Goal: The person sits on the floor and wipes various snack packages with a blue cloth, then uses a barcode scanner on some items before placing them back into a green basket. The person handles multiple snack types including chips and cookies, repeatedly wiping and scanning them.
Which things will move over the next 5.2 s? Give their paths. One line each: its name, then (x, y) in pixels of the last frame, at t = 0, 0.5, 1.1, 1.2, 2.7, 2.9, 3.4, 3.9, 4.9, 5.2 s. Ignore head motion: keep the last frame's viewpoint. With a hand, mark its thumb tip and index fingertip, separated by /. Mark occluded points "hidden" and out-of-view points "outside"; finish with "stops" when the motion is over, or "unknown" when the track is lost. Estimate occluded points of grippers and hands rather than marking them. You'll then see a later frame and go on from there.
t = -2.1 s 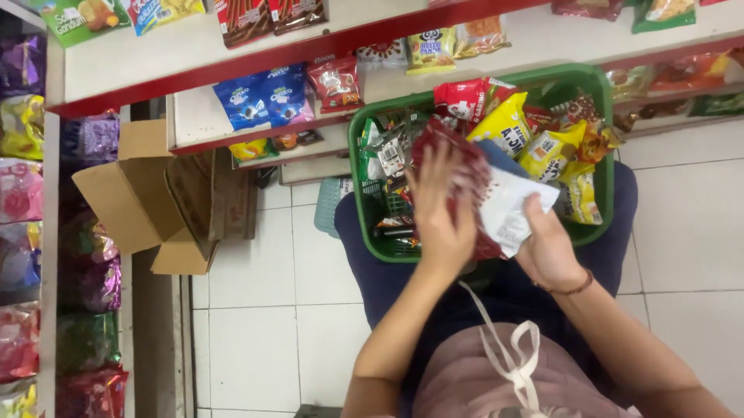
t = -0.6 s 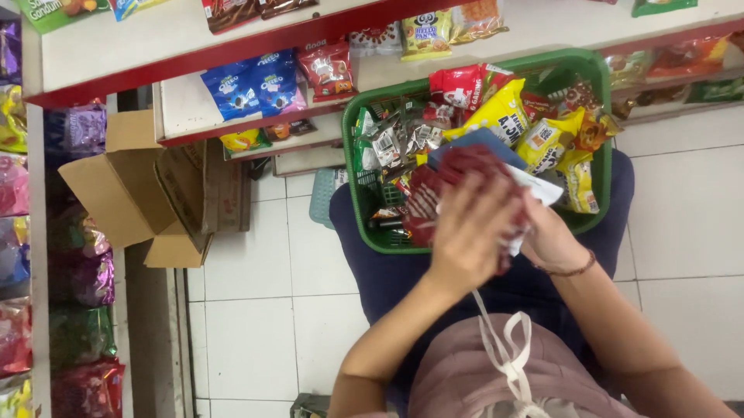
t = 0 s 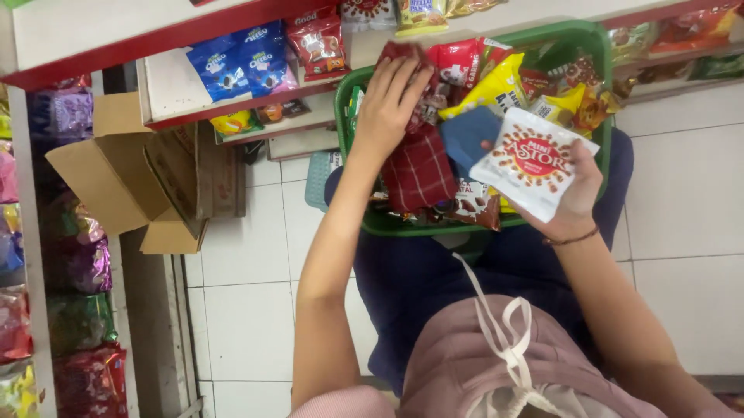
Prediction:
white Mini Astor snack packet: (534, 161) (507, 180) (541, 158) (546, 156) (541, 154) (542, 155) (553, 152) (554, 157) (404, 18) (396, 11)
red checked cloth: (413, 139) (405, 143) (402, 142) (398, 137) (388, 121) stops
black barcode scanner: (385, 211) (385, 211) (385, 211) (385, 211) (462, 230) (477, 244) (458, 215) (446, 197) (444, 189) (444, 189)
left hand: (409, 94)/(423, 65) (528, 225)/(513, 147) (424, 203)/(417, 153) (401, 195)/(400, 163) (471, 281)/(466, 241) (482, 298)/(480, 259) (460, 254)/(449, 217) (468, 212)/(453, 179) (364, 195)/(357, 139) (316, 204)/(358, 157)
right hand: (578, 139)/(513, 121) (557, 147)/(515, 141) (558, 149)/(537, 136) (568, 157)/(546, 137) (542, 170)/(543, 151) (542, 171)/(543, 150) (549, 169)/(552, 150) (548, 175)/(552, 160) (406, 19)/(407, 8) (401, 5)/outside

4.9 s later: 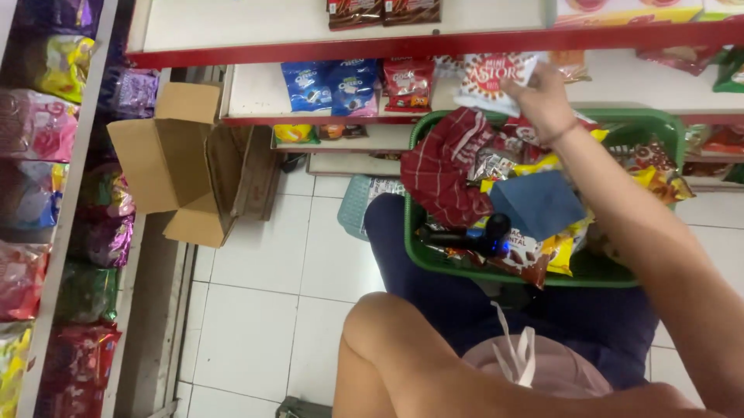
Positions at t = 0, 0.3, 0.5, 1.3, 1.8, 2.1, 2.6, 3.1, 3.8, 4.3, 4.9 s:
white Mini Astor snack packet: (498, 80) (477, 69) (475, 81) (477, 74) (480, 74) (492, 78) stops
blue cloth: (537, 203) (537, 203) (537, 203) (537, 203) (537, 203) (537, 203) (582, 217) (530, 248) (479, 251) (526, 231) (530, 247)
Koko Krunch packet with silver back: (495, 163) (495, 163) (495, 163) (495, 163) (495, 163) (495, 163) (495, 163) (495, 163) (528, 179) (580, 231) (598, 274)
left hand: (490, 248)/(488, 192) (468, 252)/(503, 213) (463, 255)/(521, 240) (482, 271)/(498, 268) (476, 264)/(488, 260) (485, 243)/(485, 223) (561, 234)/(549, 198) (507, 257)/(491, 221) (451, 250)/(461, 231) (518, 236)/(494, 194) (548, 280)/(526, 224)
right hand: (502, 83)/(504, 73) (486, 66)/(505, 59) (483, 74)/(503, 61) (490, 66)/(495, 53) (486, 73)/(498, 62) (564, 132)/(600, 97) (589, 199)/(643, 158) (552, 177)/(556, 152) (519, 185)/(518, 152) (606, 207)/(594, 185) (583, 278)/(586, 253)

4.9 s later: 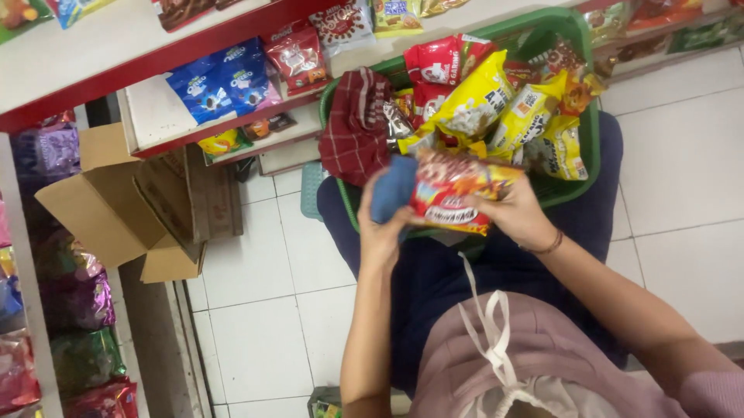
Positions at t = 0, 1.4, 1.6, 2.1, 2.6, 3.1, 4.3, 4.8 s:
blue cloth: (393, 189) (467, 179) (462, 171) (504, 194) (505, 208) (480, 194) (447, 218) (449, 204)
Koko Krunch packet with silver back: (459, 194) (528, 202) (520, 193) (516, 160) (493, 165) (524, 204) (486, 192) (491, 201)
left hand: (427, 213)/(395, 168) (505, 218)/(509, 186) (485, 206)/(500, 183) (550, 237)/(497, 166) (528, 246)/(555, 229) (526, 215)/(469, 153) (484, 222)/(450, 186) (481, 219)/(457, 182)
right hand: (464, 200)/(462, 176) (548, 193)/(515, 167) (565, 181)/(521, 156) (531, 199)/(508, 172) (580, 146)/(515, 135) (500, 221)/(479, 190) (516, 166)/(515, 127) (498, 204)/(486, 187)

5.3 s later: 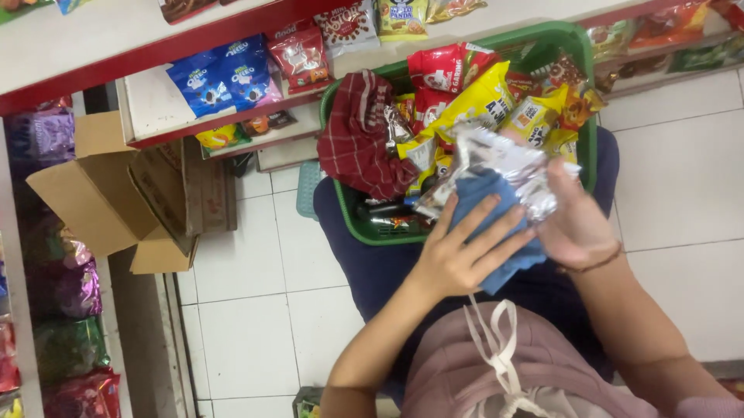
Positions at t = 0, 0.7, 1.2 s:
blue cloth: (494, 228) (487, 211) (436, 132)
Koko Krunch packet with silver back: (500, 176) (538, 181) (595, 165)
left hand: (508, 251)/(527, 227) (492, 226)/(516, 206) (468, 160)/(452, 106)
right hand: (558, 153)/(501, 136) (571, 160)/(536, 153) (619, 170)/(605, 142)

